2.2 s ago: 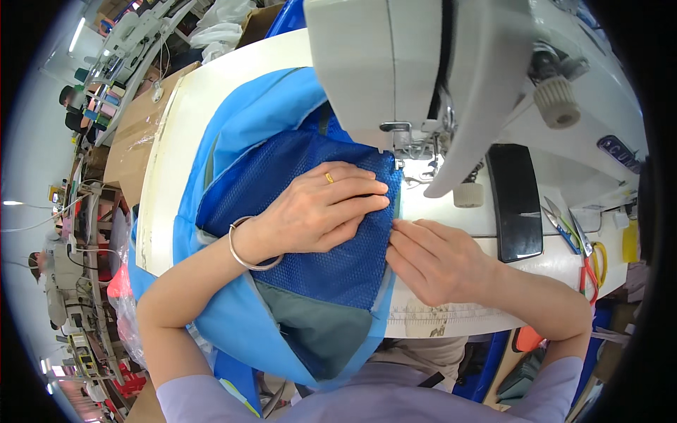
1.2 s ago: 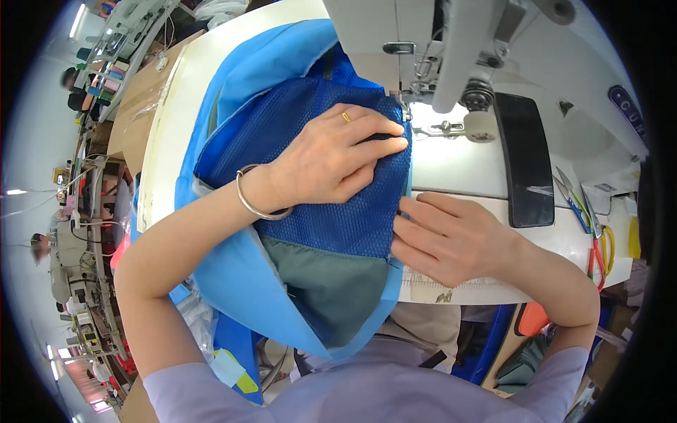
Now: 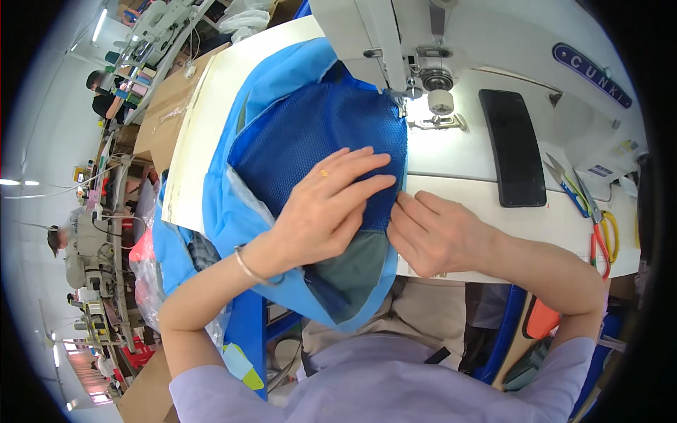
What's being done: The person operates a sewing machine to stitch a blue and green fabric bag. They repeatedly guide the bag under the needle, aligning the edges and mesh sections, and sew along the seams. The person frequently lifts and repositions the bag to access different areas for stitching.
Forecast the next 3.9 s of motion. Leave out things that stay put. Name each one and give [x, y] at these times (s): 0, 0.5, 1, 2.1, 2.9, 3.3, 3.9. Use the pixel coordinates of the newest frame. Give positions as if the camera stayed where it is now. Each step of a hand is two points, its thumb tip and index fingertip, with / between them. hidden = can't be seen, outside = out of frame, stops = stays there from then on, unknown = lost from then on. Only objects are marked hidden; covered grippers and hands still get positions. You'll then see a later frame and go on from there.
blue and green fabric bag: [301, 180] [306, 174] [309, 164] [303, 153] [311, 165] [307, 165] [303, 165]
left hand: [350, 204]/[384, 179] [364, 203]/[394, 178] [371, 191]/[401, 168] [366, 191]/[390, 166] [369, 164]/[376, 144] [383, 169]/[376, 171] [363, 189]/[384, 173]
right hand: [406, 235]/[403, 220] [409, 236]/[408, 223] [416, 225]/[407, 208] [392, 249]/[390, 228] [383, 257]/[385, 244] [383, 258]/[387, 243] [411, 207]/[417, 201]

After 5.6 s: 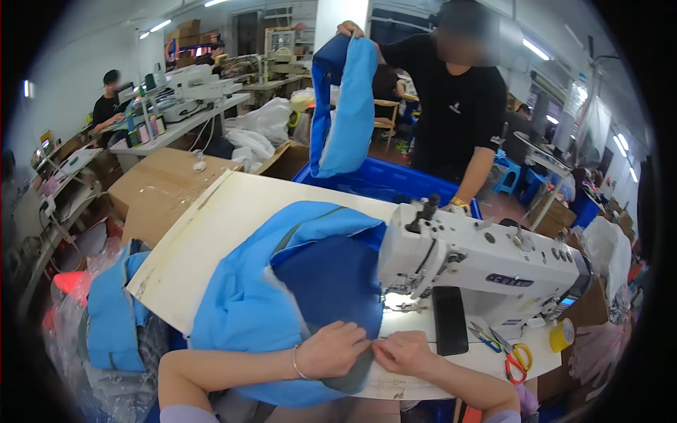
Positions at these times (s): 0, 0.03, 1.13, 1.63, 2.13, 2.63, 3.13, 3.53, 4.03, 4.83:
blue and green fabric bag: [291, 296] [289, 296] [295, 313] [294, 309] [298, 310] [291, 307] [305, 314] [316, 322] [320, 327] [301, 316]
blue and green fabric bag: [344, 106] [344, 106] [204, 203] [223, 202] [211, 196] [133, 183] [151, 266] [158, 256] [160, 256] [87, 276]
left hand: [352, 354]/[365, 343] [353, 354]/[366, 343] [166, 227]/[157, 213] [168, 191]/[158, 180] [158, 184]/[156, 185] [100, 145]/[95, 145] [210, 246]/[213, 239] [238, 280]/[248, 273] [249, 292]/[261, 280] [51, 257]/[62, 233]
right hand: [372, 349]/[378, 348] [373, 349]/[379, 348] [389, 343]/[388, 342] [395, 345]/[392, 344] [388, 345]/[388, 345] [385, 339]/[386, 339] [386, 341]/[386, 340] [389, 341]/[387, 339] [388, 341]/[386, 341] [371, 345]/[377, 345]

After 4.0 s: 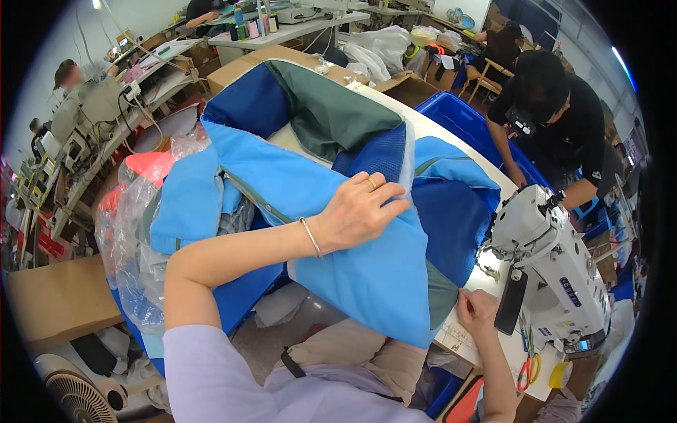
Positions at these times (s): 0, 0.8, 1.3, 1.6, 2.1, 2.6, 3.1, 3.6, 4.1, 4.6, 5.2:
blue and green fabric bag: [413, 259] [411, 244] [418, 240] [421, 243] [421, 240] [421, 228] [429, 220] [417, 238] [430, 236] [426, 219] [425, 217]
blue and green fabric bag: [307, 148] [189, 157] [213, 183] stops
left hand: [385, 207]/[405, 200] [141, 135]/[165, 108] [433, 249]/[456, 252] [431, 279]/[447, 282] [430, 288]/[449, 288] [441, 278]/[459, 279] [452, 261]/[461, 260] [440, 325]/[453, 320] [444, 263]/[464, 261] [446, 260]/[468, 258] [449, 270]/[469, 265]
right hand: [462, 295]/[462, 294] [451, 292]/[455, 295] [447, 294]/[453, 295] [446, 307]/[455, 306] [443, 321]/[448, 312] [451, 308]/[456, 301] [450, 308]/[453, 300] [437, 325]/[440, 322] [442, 319]/[447, 312] stops

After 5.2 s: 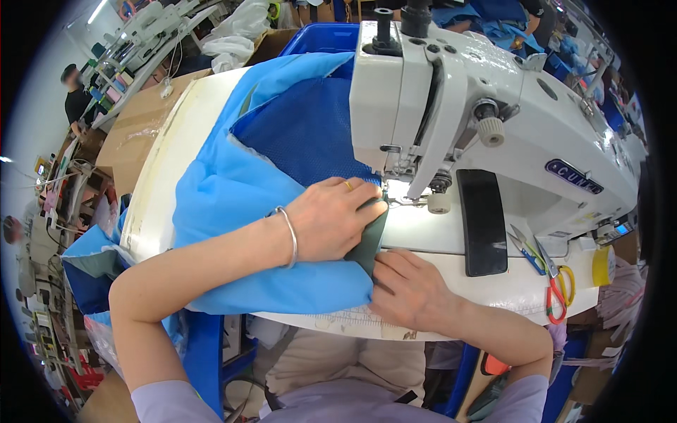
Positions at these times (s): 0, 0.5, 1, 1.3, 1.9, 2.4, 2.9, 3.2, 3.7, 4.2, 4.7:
blue and green fabric bag: [277, 185] [277, 187] [275, 183] [277, 182] [267, 189] [188, 125] [271, 249] [271, 260] [275, 233] [268, 243] [274, 248]
left hand: [359, 227]/[385, 207] [352, 224]/[381, 213] [349, 219]/[381, 212] [348, 224]/[380, 219] [220, 124]/[230, 110] [99, 58]/[134, 42] [130, 273]/[129, 240] [305, 225]/[313, 196] [333, 337]/[325, 327] [322, 418]/[302, 413] [337, 302]/[326, 294]
right hand: [377, 298]/[379, 289] [373, 294]/[378, 281] [369, 290]/[373, 273] [373, 292]/[381, 277] [394, 264]/[397, 226] [260, 199]/[279, 168] [286, 381]/[279, 372] [298, 401]/[297, 384] [316, 347]/[316, 334] [295, 350]/[298, 345] [299, 368]/[293, 369]

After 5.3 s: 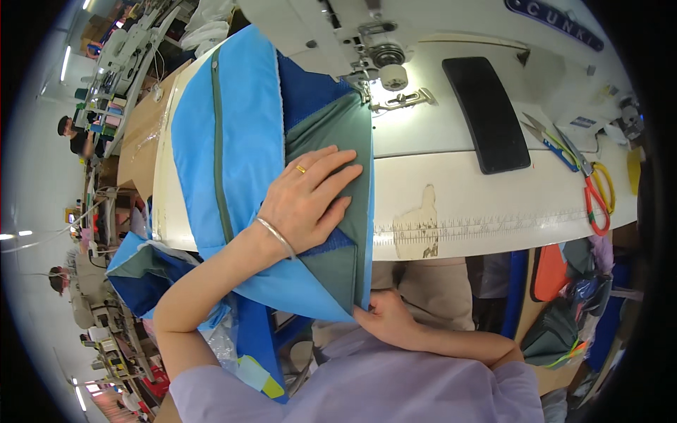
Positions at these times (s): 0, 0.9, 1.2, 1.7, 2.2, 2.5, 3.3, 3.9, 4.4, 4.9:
blue and green fabric bag: [275, 174] [271, 159] [267, 141] [176, 137] [301, 239] [281, 261] [275, 211] [280, 231] [289, 212] [290, 228]
left hand: [337, 198]/[357, 167] [355, 149]/[370, 136] [194, 135]/[188, 126] [71, 180]/[85, 148] [248, 264]/[247, 240] [257, 191]/[256, 161] [229, 215]/[224, 187] [303, 197]/[320, 185] [289, 248]/[300, 244] [357, 169]/[337, 158]
right hand: [347, 308]/[358, 315] [369, 268]/[349, 294] [397, 264]/[390, 258] [223, 241]/[220, 178] [326, 382]/[321, 375] [325, 416]/[309, 410] [316, 326]/[319, 306] [308, 334]/[301, 322] [319, 331]/[323, 322] [316, 355]/[334, 356]

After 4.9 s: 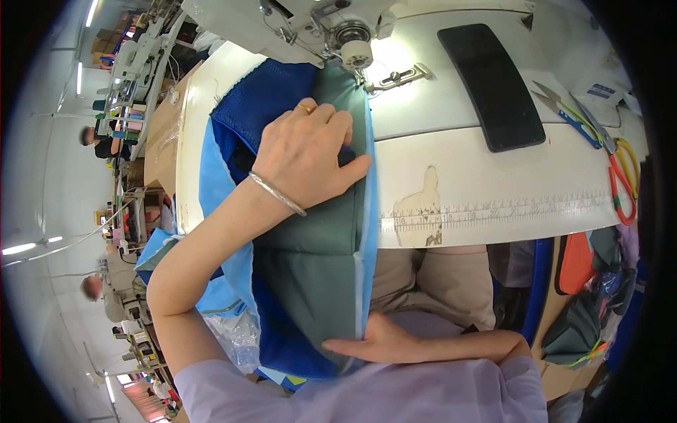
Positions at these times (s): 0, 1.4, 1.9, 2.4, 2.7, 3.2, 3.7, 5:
blue and green fabric bag: [294, 217] [296, 211] [300, 209] [298, 209] [297, 211] [304, 195] [296, 176] [296, 200]
left hand: [359, 155]/[336, 145] [343, 191]/[359, 189] [362, 171]/[374, 170] [367, 227]/[374, 224] [331, 201]/[357, 178] [351, 209]/[379, 184] [345, 145]/[373, 133] [364, 228]/[370, 178]
right hand: [324, 343]/[345, 345] [351, 332]/[354, 331] [350, 336]/[360, 337] [348, 334]/[367, 341] [354, 331]/[360, 330] [363, 329]/[361, 322] [353, 301]/[352, 296] [350, 300]/[349, 279]

